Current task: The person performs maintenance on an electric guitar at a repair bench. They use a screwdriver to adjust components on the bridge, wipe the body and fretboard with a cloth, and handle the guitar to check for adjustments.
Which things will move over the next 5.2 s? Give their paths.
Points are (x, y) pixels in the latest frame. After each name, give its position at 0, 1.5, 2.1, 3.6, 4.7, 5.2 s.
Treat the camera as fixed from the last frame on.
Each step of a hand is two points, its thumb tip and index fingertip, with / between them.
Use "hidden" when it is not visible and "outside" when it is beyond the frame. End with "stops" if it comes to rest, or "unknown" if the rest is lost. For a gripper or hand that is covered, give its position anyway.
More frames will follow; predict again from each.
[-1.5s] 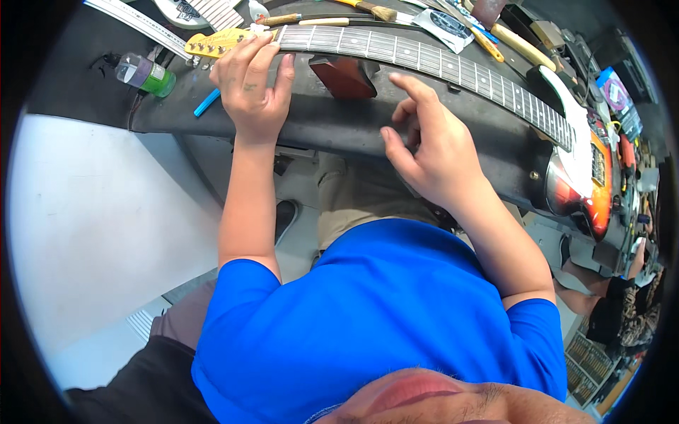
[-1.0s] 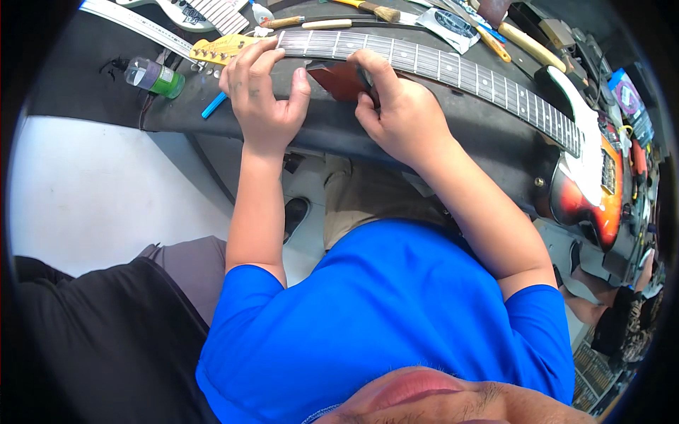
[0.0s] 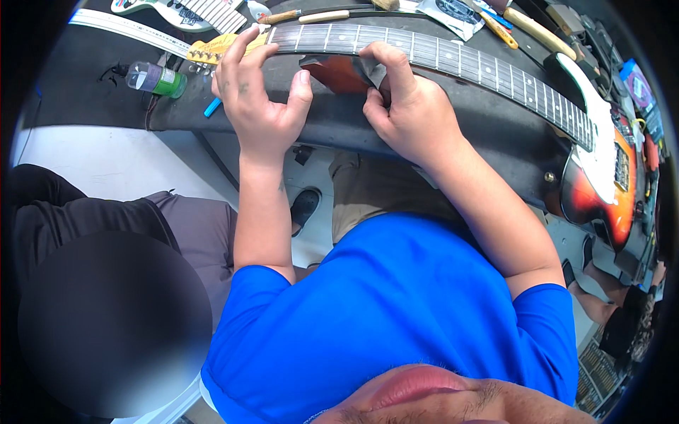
left hand: (302, 72)/(285, 47) (537, 111)/(548, 83) (543, 121)/(553, 93) (545, 125)/(558, 98) (544, 122)/(556, 97) (550, 126)/(563, 104)
right hand: (376, 96)/(370, 51) (627, 211)/(639, 189) unknown

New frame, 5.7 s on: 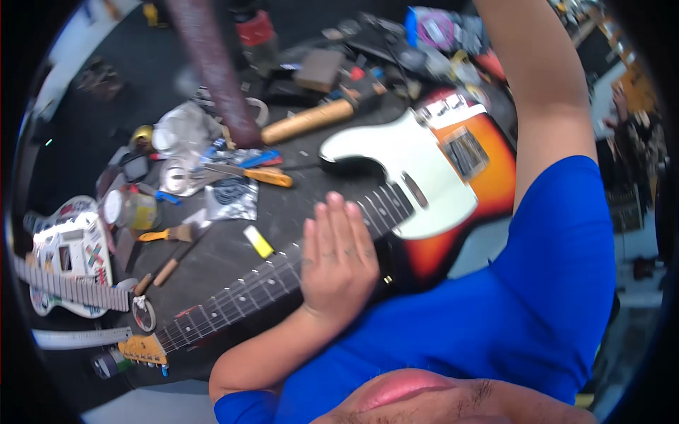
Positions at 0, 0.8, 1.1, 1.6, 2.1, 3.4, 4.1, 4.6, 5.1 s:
black and yellow screwdriver: hidden (488, 126) (481, 128) (478, 128) hidden (500, 112) (502, 131) (490, 102) (491, 100)
left hand: (351, 232)/(346, 206) (340, 230)/(342, 199) (342, 231)/(344, 198) (342, 230)/(343, 197) (341, 229)/(342, 197) (339, 231)/(336, 210) (302, 246)/(299, 219) (221, 284)/(194, 277) (253, 314)/(226, 322)
right hand: outside (522, 96)/(519, 93) (517, 92)/(515, 92) (518, 92)/(513, 88) (503, 90)/(511, 77) (520, 93)/(509, 69) (528, 116)/(523, 82) (516, 83)/(504, 56) (509, 87)/(498, 58)

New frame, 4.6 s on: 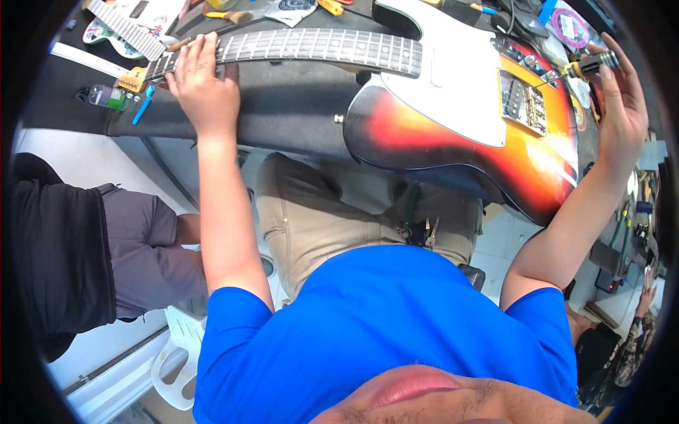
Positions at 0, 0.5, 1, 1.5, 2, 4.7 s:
left hand: (231, 60)/(216, 33) (232, 96)/(208, 90) (262, 60)/(212, 23) (298, 62)/(306, 25) (331, 53)/(338, 24) (339, 42)/(371, 19)

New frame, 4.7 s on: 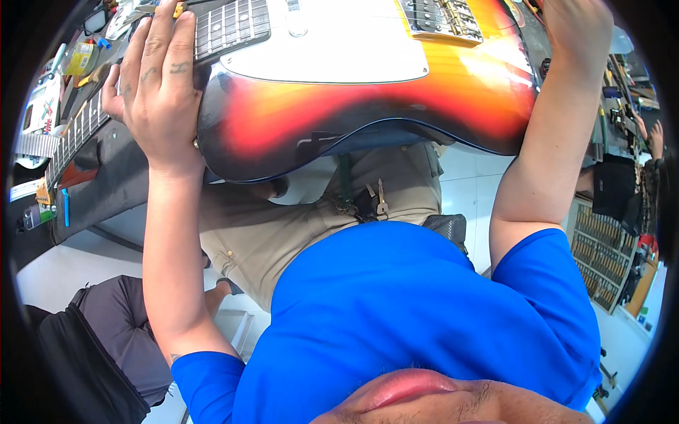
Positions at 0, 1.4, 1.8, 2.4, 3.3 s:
left hand: (176, 51)/(194, 7) (200, 41)/(189, 15) (190, 43)/(187, 16) (200, 44)/(208, 7) (184, 55)/(196, 12)

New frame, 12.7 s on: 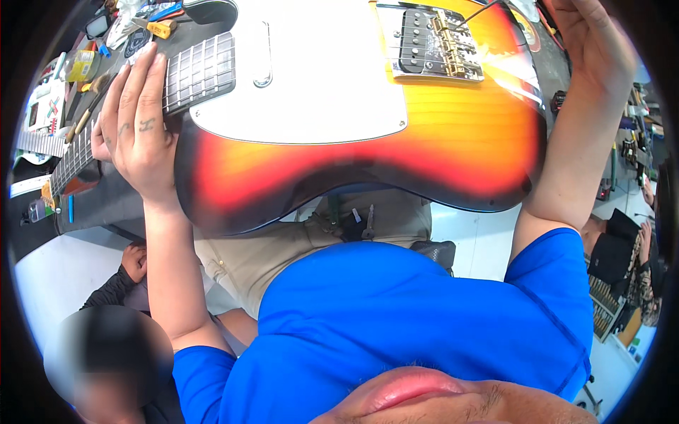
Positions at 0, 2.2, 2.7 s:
left hand: (164, 97)/(163, 51) (169, 94)/(149, 66) (166, 96)/(147, 70)

